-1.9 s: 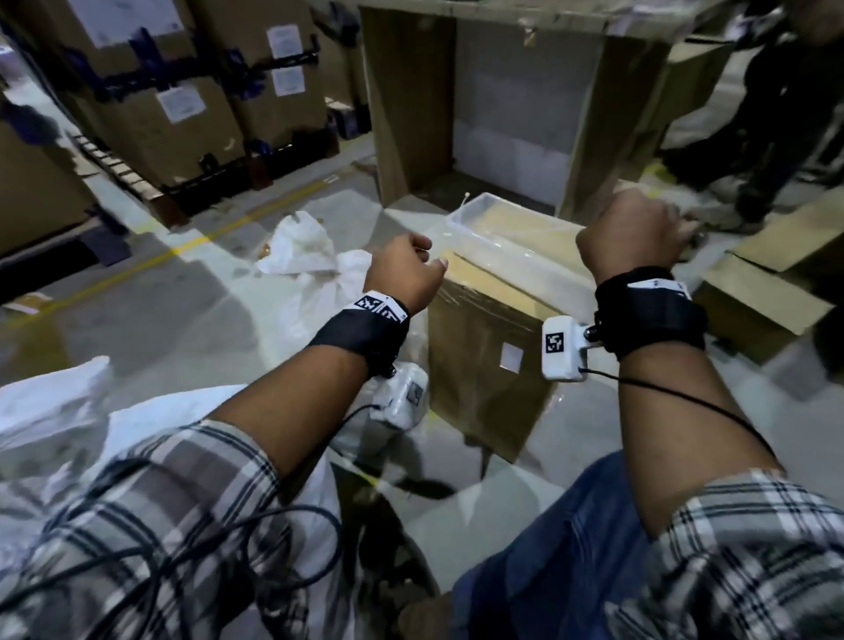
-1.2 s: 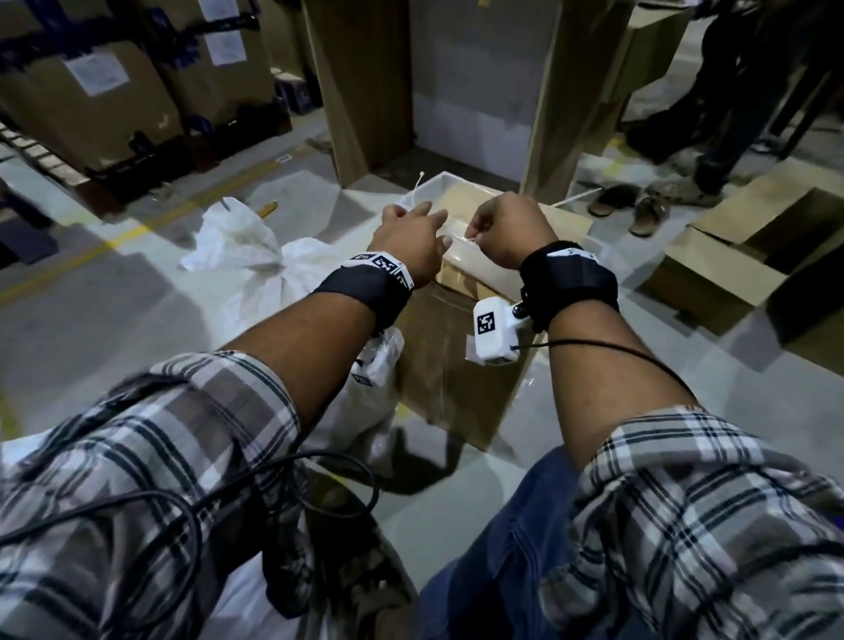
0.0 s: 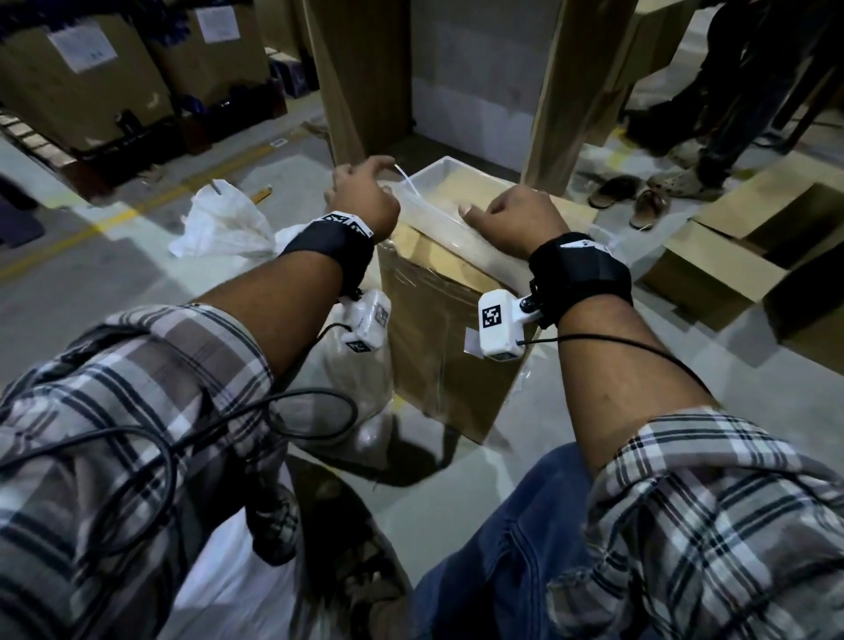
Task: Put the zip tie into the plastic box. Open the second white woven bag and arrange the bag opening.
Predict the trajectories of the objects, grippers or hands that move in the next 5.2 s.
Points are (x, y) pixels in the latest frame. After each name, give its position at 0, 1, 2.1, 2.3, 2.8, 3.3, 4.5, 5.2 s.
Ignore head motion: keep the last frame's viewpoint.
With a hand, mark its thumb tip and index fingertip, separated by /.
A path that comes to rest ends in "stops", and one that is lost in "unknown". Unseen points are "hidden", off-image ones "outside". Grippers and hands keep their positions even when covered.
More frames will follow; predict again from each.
white zip tie: (410, 183) (442, 165) (437, 203) (436, 198) (402, 184) (389, 202) stops
white woven bag of green pieces: (237, 574) (237, 574) (237, 574) (237, 574) (237, 574) (237, 574) outside outside
left hand: (380, 189)/(392, 162) (441, 150)/(441, 128) (398, 187)/(409, 164) (395, 182)/(399, 159) (335, 162)/(354, 142) outside outside outside
right hand: (464, 204)/(485, 236) (454, 202)/(446, 183) (457, 202)/(455, 212) (462, 196)/(457, 209) (414, 165)/(411, 168) outside outside outside

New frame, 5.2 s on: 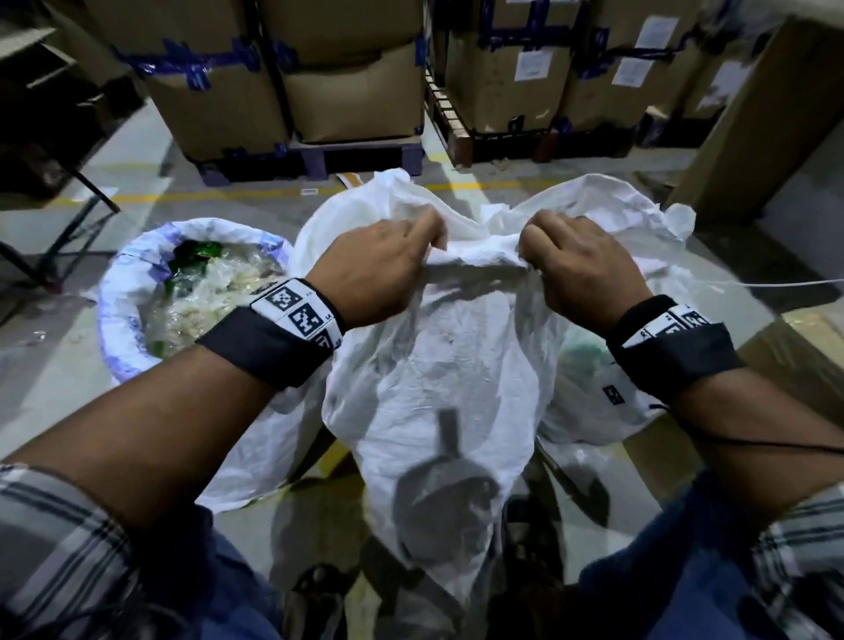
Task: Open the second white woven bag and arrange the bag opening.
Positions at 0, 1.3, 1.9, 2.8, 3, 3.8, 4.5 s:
white woven bag of green pieces: (442, 356) (450, 378) (445, 354) (438, 386) (430, 385) (440, 405) (455, 404)
left hand: (418, 265)/(432, 245) (453, 346)/(451, 301) (399, 243)/(407, 240) (434, 333)/(443, 299) (421, 312)/(429, 312) (441, 366)/(441, 363) (420, 461)/(423, 450)
right hand: (546, 250)/(533, 252) (501, 301)/(498, 310) (545, 364)/(565, 319) (510, 339)/(495, 335) (475, 372)/(470, 360) (503, 335)/(490, 286) (540, 267)/(542, 266)

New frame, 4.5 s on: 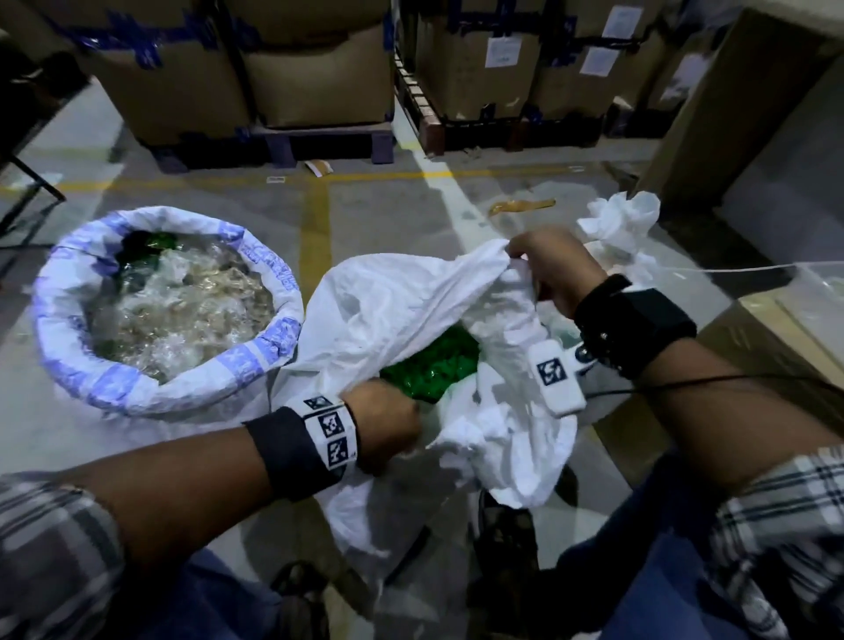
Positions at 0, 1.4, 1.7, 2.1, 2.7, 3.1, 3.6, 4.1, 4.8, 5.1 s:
white woven bag of green pieces: (429, 396) (418, 404) (422, 407) (418, 417) (416, 418) (422, 425) (423, 434) (419, 436) (404, 431) (399, 425)
left hand: (394, 455)/(397, 443) (389, 234)/(364, 252) (438, 297)/(435, 272) (382, 277)/(384, 285) (434, 302)/(416, 273) (413, 280)/(381, 295) (446, 312)/(427, 282) (406, 276)/(405, 275) (419, 302)/(421, 289) (368, 267)/(358, 267)
right hand: (511, 254)/(512, 254) (473, 291)/(461, 296) (476, 299)/(463, 304) (435, 295)/(455, 275) (484, 306)/(474, 305) (450, 290)/(455, 272) (463, 301)/(462, 312) (448, 287)/(459, 291) (462, 317)/(452, 329) (442, 320)/(481, 293)

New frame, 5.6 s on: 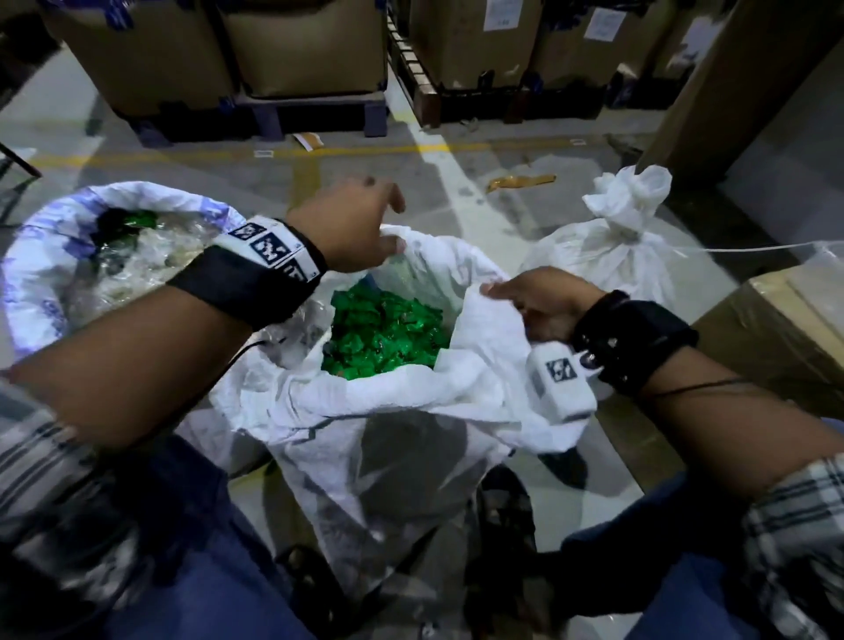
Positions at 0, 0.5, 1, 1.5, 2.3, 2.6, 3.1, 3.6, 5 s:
white woven bag of green pieces: (396, 396) (395, 380) (391, 400) (380, 415) (387, 408) (396, 405) (411, 402) (424, 398) (420, 400)
left hand: (409, 242)/(399, 209) (423, 337)/(410, 310) (413, 307)/(402, 304) (425, 399)/(392, 351) (441, 365)/(412, 355) (410, 338)/(409, 337) (425, 364)/(422, 336) (377, 315)/(355, 298) (360, 292)/(324, 326)
right hand: (480, 293)/(491, 305) (527, 277)/(494, 266) (470, 364)/(432, 297) (461, 405)/(425, 344) (481, 308)/(464, 297) (464, 375)/(441, 321) (475, 334)/(466, 317) (513, 347)/(511, 324) (483, 366)/(460, 333)

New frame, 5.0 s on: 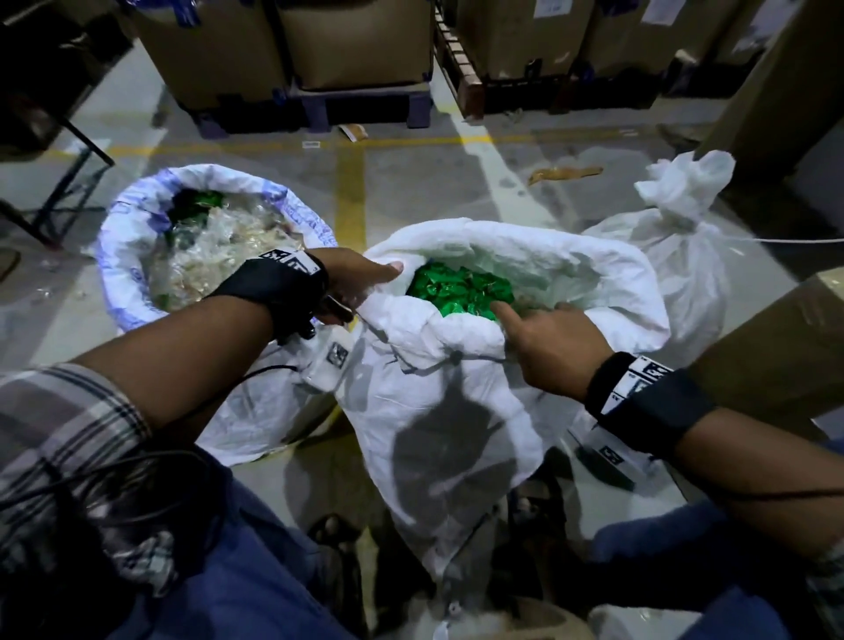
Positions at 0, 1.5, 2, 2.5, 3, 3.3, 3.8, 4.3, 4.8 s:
white woven bag of green pieces: (462, 376) (457, 368) (454, 371) (454, 379) (454, 388) (445, 404) (449, 403) (434, 406) (409, 410)
left hand: (409, 269)/(372, 302) (336, 242)/(344, 253) (366, 266)/(351, 272) (393, 259)/(374, 239) (408, 234)/(425, 255) (413, 306)/(409, 251) (386, 257)/(383, 261) (358, 264)/(360, 274) (364, 275)/(344, 271)
right hand: (525, 347)/(503, 314) (478, 357)/(474, 305) (482, 391)/(449, 339) (441, 444)/(430, 411) (487, 264)/(489, 248) (494, 264)/(480, 272) (480, 294)/(503, 276) (478, 317)/(515, 311) (539, 288)/(524, 300)

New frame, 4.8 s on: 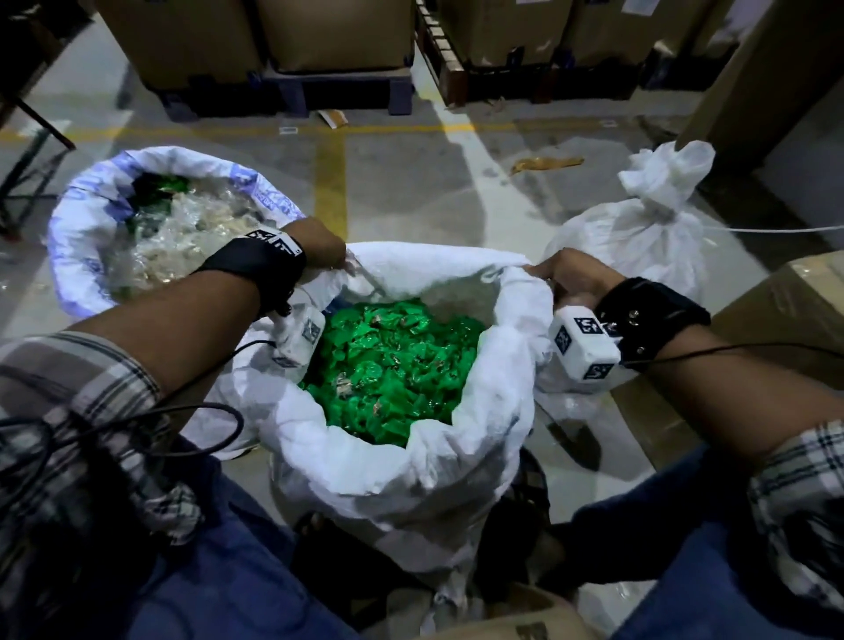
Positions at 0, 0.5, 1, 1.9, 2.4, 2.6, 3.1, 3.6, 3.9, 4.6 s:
white woven bag of green pieces: (396, 402) (399, 403) (384, 398) (420, 377) (433, 368) (434, 364) (435, 368) (449, 367) (450, 361) (462, 343)
left hand: (347, 265)/(327, 261) (447, 283)/(435, 273) (419, 232)/(394, 211) (467, 344)/(468, 319) (501, 341)/(503, 308) (473, 414)/(494, 322) (447, 330)/(465, 297) (459, 293)/(382, 292) (376, 281)/(357, 313) (366, 231)/(384, 230)
right hand: (526, 278)/(511, 291) (517, 263)/(500, 279) (477, 321)/(499, 336) (511, 252)/(522, 263) (553, 284)/(533, 293) (550, 266)/(526, 274) (496, 335)/(472, 319) (501, 317)/(504, 299) (523, 303)/(516, 276) (467, 310)/(459, 301)

